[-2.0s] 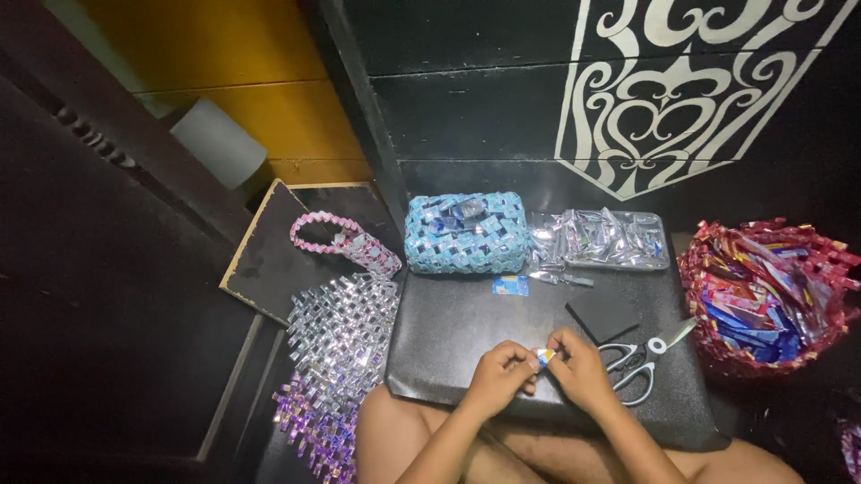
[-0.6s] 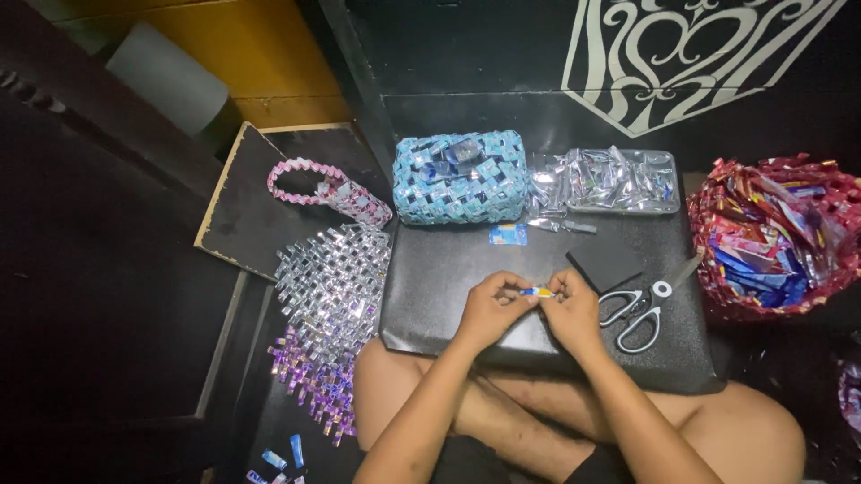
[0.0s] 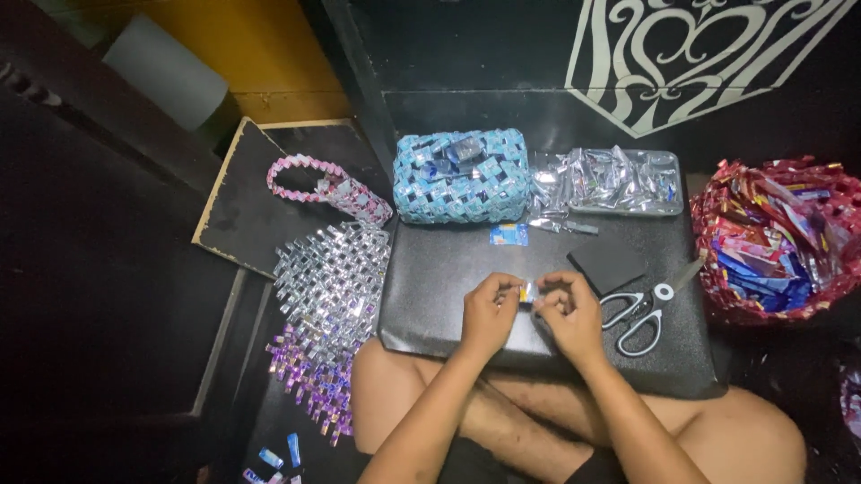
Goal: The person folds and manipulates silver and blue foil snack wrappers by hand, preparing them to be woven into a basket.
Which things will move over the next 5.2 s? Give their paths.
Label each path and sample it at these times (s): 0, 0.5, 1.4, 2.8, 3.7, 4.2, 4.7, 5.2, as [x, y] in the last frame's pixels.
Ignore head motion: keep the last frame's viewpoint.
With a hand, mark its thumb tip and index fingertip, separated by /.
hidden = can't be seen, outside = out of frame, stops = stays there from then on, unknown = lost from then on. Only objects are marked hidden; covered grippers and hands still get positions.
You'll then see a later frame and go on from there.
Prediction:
left hand: [515, 291]/[520, 285] [523, 303]/[527, 290] [523, 292]/[512, 279] [521, 293]/[512, 284] [533, 311]/[524, 271] [529, 297]/[520, 289] [515, 288]/[501, 272] [529, 293]/[514, 284]
right hand: [537, 299]/[547, 287] [531, 303]/[536, 310] [537, 288]/[536, 293] [544, 293]/[540, 301] [550, 289]/[543, 301] [542, 294]/[539, 308] [545, 297]/[541, 308] [534, 294]/[530, 297]

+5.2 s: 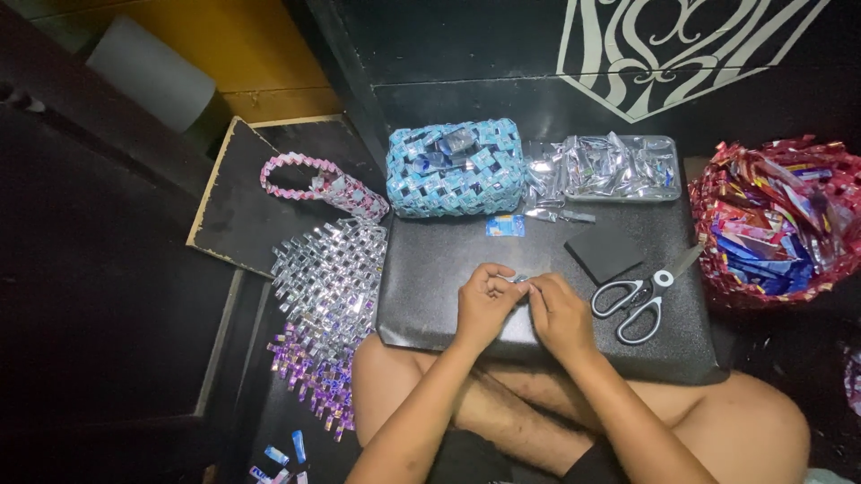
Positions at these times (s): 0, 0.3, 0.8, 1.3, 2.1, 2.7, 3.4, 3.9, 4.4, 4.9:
left hand: [526, 285]/[511, 275] [519, 289]/[507, 287] [514, 280]/[498, 262] [519, 293]/[513, 281] [518, 287]/[511, 272] [535, 296]/[522, 289] [522, 291]/[527, 285] [516, 287]/[521, 283] [514, 285]/[522, 293] [515, 279]/[510, 285]
right hand: [531, 286]/[526, 288] [540, 284]/[532, 294] [530, 290]/[522, 299] [536, 286]/[532, 296] [536, 286]/[531, 296] [539, 285]/[536, 291] [531, 291]/[532, 293] [531, 292]/[530, 296] [548, 283]/[539, 295] [525, 294]/[521, 294]

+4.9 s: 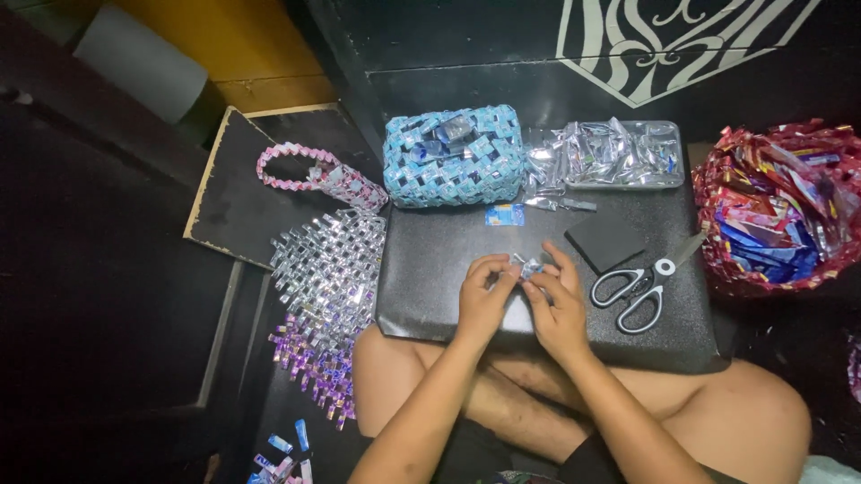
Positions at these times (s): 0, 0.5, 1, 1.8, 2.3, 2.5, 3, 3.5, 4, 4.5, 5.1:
blue and silver foil wrapper: [526, 268] [505, 281] [538, 284] [512, 286] [513, 277] [515, 281] [453, 131] [437, 137] [455, 145] stops
left hand: [516, 268]/[511, 274] [490, 266]/[505, 265] [529, 285]/[527, 285] [447, 269]/[510, 277] [510, 287]/[509, 280] [512, 291]/[493, 274] [506, 287]/[498, 259] [510, 289]/[507, 266] [504, 286]/[509, 281] [487, 267]/[481, 257] [504, 238]/[502, 219]
right hand: [526, 283]/[522, 283] [508, 298]/[509, 284] [560, 288]/[531, 244] [545, 271]/[526, 243] [528, 289]/[533, 270] [520, 289]/[528, 269] [461, 144]/[457, 139] [453, 144]/[455, 142] [505, 225]/[503, 216] stops

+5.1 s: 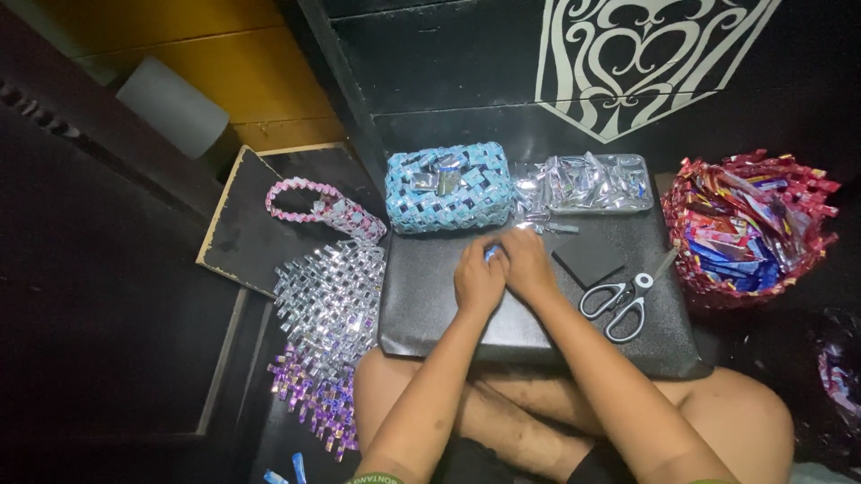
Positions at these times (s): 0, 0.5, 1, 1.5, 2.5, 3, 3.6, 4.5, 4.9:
blue and silver foil wrapper: [492, 251] [500, 255] [501, 252] [499, 236] [502, 230] [499, 243] [502, 250] [499, 249] [495, 244]
right hand: [498, 251]/[494, 244] [509, 252]/[505, 242] [507, 250]/[503, 236] [508, 242]/[508, 247] [511, 234]/[508, 248] [525, 252]/[510, 241] [515, 257]/[507, 239] [516, 255]/[515, 248] [511, 256]/[506, 251]

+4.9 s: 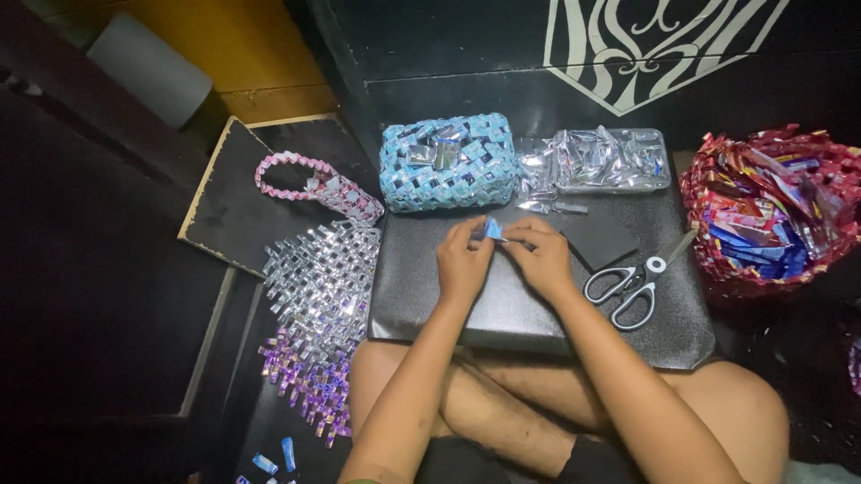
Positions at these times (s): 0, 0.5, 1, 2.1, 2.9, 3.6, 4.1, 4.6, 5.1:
blue and silver foil wrapper: [491, 230] [510, 241] [505, 262] [504, 244] [512, 244] [520, 253] [502, 248] [500, 254] [497, 254]
left hand: [486, 243]/[484, 225] [498, 247]/[506, 238] [499, 258]/[504, 267] [500, 254]/[500, 244] [504, 255]/[501, 246] [513, 262]/[516, 253] [494, 241]/[493, 245] [493, 250]/[494, 242] [488, 258]/[490, 242]
right hand: [508, 243]/[503, 238] [520, 245]/[522, 215] [520, 249]/[515, 241] [518, 246]/[513, 231] [521, 249]/[517, 235] [530, 243]/[517, 245] [514, 253]/[512, 232] [509, 256]/[505, 243] [509, 253]/[505, 253]

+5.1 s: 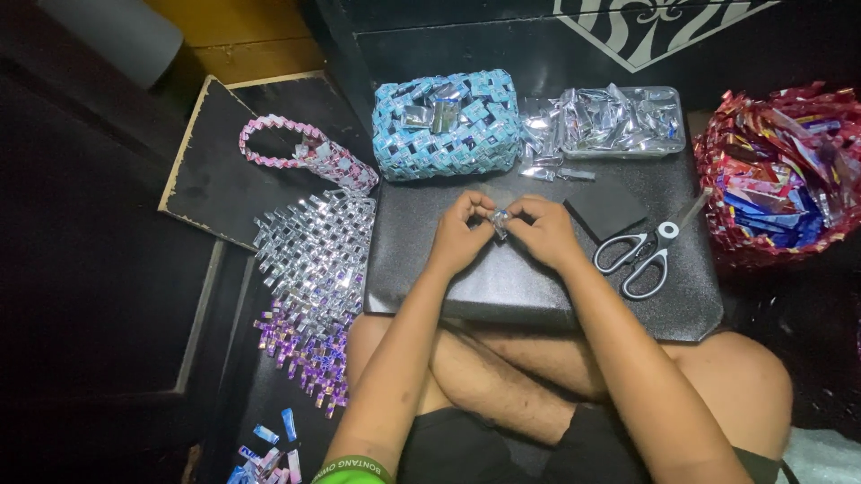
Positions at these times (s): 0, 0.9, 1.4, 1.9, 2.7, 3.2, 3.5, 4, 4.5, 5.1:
blue and silver foil wrapper: [499, 222] [508, 221] [510, 219] [506, 225] [517, 230] [516, 226] [521, 239] [519, 241] [516, 247] [500, 223]
left hand: [489, 226]/[492, 209] [495, 222]/[495, 218] [499, 227]/[504, 209] [491, 213]/[503, 215] [499, 220]/[505, 224] [498, 220]/[506, 211] [500, 229]/[514, 230] [505, 232]/[508, 240] [507, 235]/[499, 244] [492, 209]/[497, 225]
right hand: [511, 221]/[507, 220] [519, 220]/[519, 215] [517, 217]/[517, 212] [520, 220]/[527, 203] [522, 219]/[520, 208] [524, 215]/[522, 204] [523, 213]/[526, 205] [525, 218]/[523, 210] [516, 226]/[512, 215] [509, 240]/[507, 202]

